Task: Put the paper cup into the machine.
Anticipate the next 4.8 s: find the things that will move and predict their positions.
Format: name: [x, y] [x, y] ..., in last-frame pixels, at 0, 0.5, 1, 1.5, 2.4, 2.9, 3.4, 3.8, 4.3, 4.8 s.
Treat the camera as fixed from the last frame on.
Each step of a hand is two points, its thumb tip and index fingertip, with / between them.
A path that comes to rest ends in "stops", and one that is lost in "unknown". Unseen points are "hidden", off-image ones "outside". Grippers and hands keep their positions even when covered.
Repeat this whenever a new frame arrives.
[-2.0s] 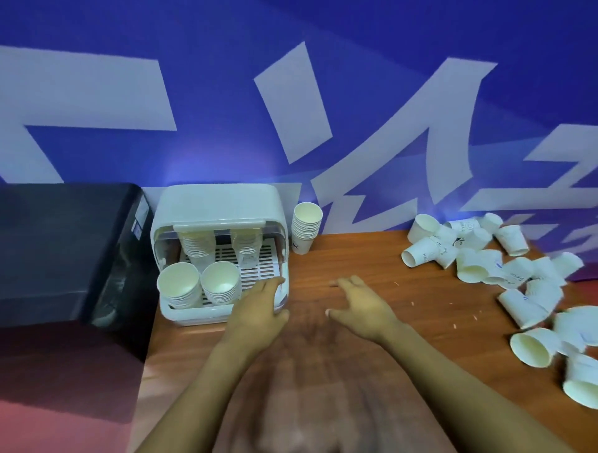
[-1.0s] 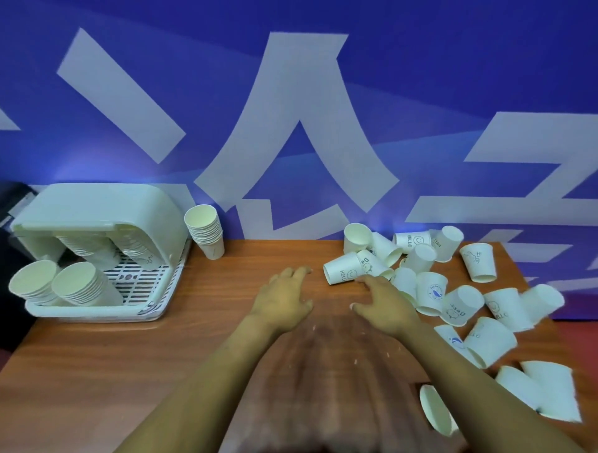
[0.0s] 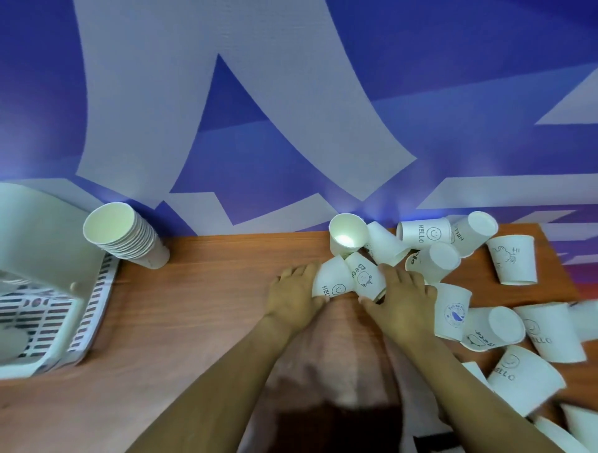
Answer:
white HELLO paper cup: [334, 278] [277, 315] [142, 393] outside outside outside outside stops
white paper cup with black print: [365, 276] [338, 312] [242, 373] outside outside outside stops
white paper cup: [399, 293] [399, 293] [399, 293] [399, 293] [399, 293] [399, 293] [399, 293] [399, 293] [399, 293] [378, 301]
left hand: [328, 294]/[319, 260] [272, 363]/[258, 296] outside/[88, 396] outside outside outside outside [108, 429]/[112, 354] [301, 349]/[297, 288] [343, 251]/[349, 209]
right hand: [363, 293]/[383, 262] [327, 340]/[348, 289] [211, 424]/[235, 351] outside outside outside outside/[23, 376] [190, 416]/[211, 358] [391, 369]/[370, 312] [406, 310]/[364, 268]

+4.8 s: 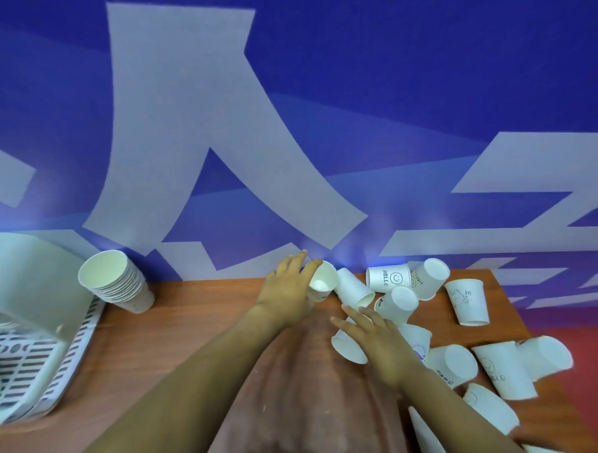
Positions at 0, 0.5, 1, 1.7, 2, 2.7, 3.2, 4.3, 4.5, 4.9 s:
white paper cup: [322, 280] [328, 281] [288, 311] [105, 433] outside outside outside outside stops
white paper cup: [349, 343] [346, 342] [325, 349] [188, 432] outside outside outside outside stops
left hand: [313, 294]/[318, 256] [330, 293]/[334, 258] [291, 328]/[282, 291] outside/[78, 406] outside outside outside outside outside outside
right hand: [371, 349]/[333, 309] [365, 388]/[333, 339] [319, 378]/[323, 326] outside/[183, 404] outside/[32, 433] outside outside outside outside outside

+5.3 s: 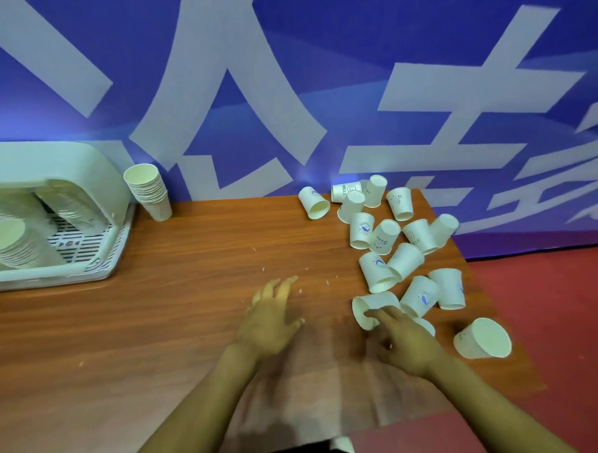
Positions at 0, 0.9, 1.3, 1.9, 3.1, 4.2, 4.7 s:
white paper cup with black print: [376, 309] [375, 307] [303, 276] [221, 281] outside outside outside
white paper cup with black print: [422, 328] [404, 341] [354, 285] [283, 270] [10, 237] [1, 238] outside
left hand: [303, 318]/[295, 273] [381, 322]/[357, 296] [314, 283]/[292, 240] [230, 282]/[220, 243] outside outside outside
right hand: [376, 348]/[364, 310] [421, 352]/[399, 315] [351, 302]/[354, 258] [274, 282]/[287, 236] outside outside/[15, 213] [32, 280]/[57, 244]

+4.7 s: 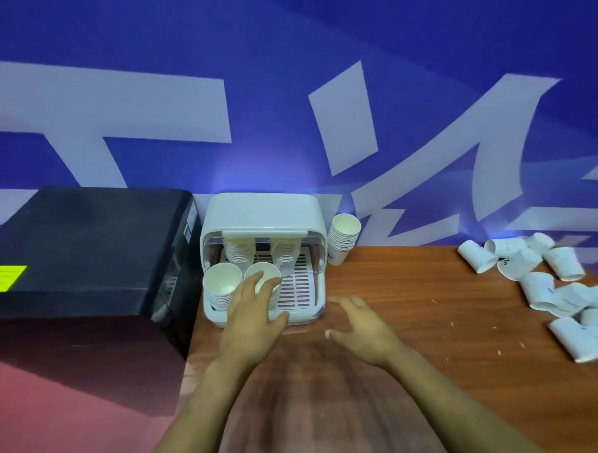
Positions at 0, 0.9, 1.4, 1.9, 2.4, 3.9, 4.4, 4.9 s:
white paper cup with blue logo: [575, 339] [575, 339] [575, 339] [575, 339] [588, 347] [448, 335] [410, 346] [310, 330]
white paper cup with blue logo: outside outside outside outside outside [504, 344] [466, 338] [374, 313]
left hand: [285, 310]/[279, 276] [498, 374]/[481, 336] [533, 371]/[531, 335] outside [585, 345]/outside [471, 353]/[440, 315] [430, 362]/[401, 325] [319, 343]/[302, 302]
right hand: [325, 331]/[327, 294] [547, 391]/[529, 359] outside/[592, 366] outside outside [533, 358]/[533, 337] [481, 347]/[475, 309] [377, 320]/[370, 279]

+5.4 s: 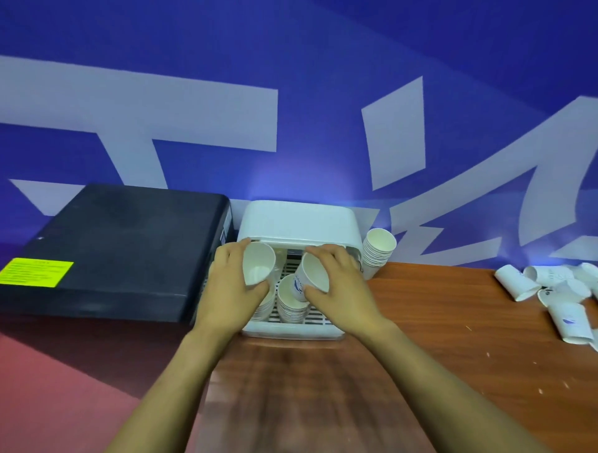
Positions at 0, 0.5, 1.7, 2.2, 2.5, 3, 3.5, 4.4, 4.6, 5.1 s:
white paper cup with blue logo: [259, 264] [260, 289] [255, 289] stops
white paper cup with blue logo: [311, 275] [292, 292] [297, 290] stops
white paper cup with blue logo: [571, 322] [571, 322] [571, 322] [571, 322] [571, 322] [571, 322] [554, 319] [563, 336] [565, 352] [476, 354]
white Dear paper cup: outside outside outside outside outside outside outside outside outside [547, 348]
left hand: [266, 280]/[254, 237] [274, 312]/[250, 267] [470, 373]/[453, 320] [547, 383]/[522, 331] [583, 382]/[559, 333] outside/[582, 309] [583, 322]/[552, 293] outside/[575, 319] outside/[583, 344] [512, 382]/[487, 333]
right hand: [308, 285]/[306, 245] [286, 316]/[296, 266] [536, 404]/[528, 354] outside/[581, 372] outside outside outside outside outside [558, 357]/[561, 318]

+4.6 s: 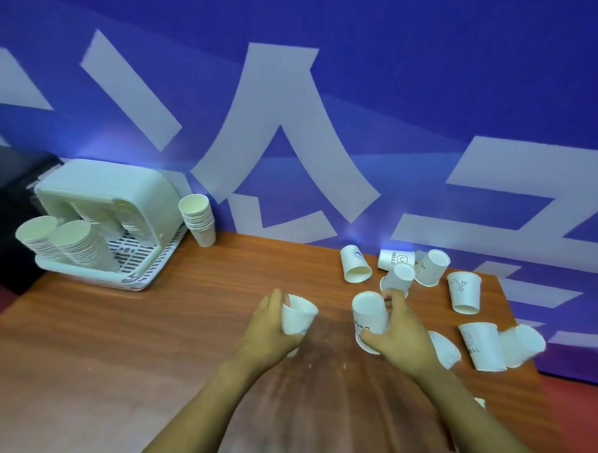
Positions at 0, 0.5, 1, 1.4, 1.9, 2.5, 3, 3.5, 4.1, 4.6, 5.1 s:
white paper cup with blue logo: [297, 319] [175, 302] [114, 294] [93, 270] [130, 257] [105, 254] [89, 253] hidden hidden hidden hidden
white Dear paper cup: [370, 320] [246, 307] [181, 312] [164, 315] [163, 306] [132, 277] [109, 252] [121, 255] [121, 255] [121, 255] hidden
left hand: [302, 334]/[289, 307] [169, 324]/[167, 278] [100, 305]/[101, 265] [89, 274]/[85, 242] [103, 255]/[126, 235] [86, 258]/[109, 234] outside/[15, 230] [34, 262]/[52, 238] [144, 356]/[162, 326] [233, 385]/[245, 355] [368, 434]/[367, 395]
right hand: [359, 332]/[377, 300] [231, 310]/[260, 276] [169, 314]/[184, 291] [150, 314]/[186, 287] [143, 308]/[171, 287] [107, 286]/[136, 258] [82, 259]/[110, 226] [84, 283]/[112, 256] [201, 410]/[214, 383] [300, 452]/[308, 431] outside/[443, 438]

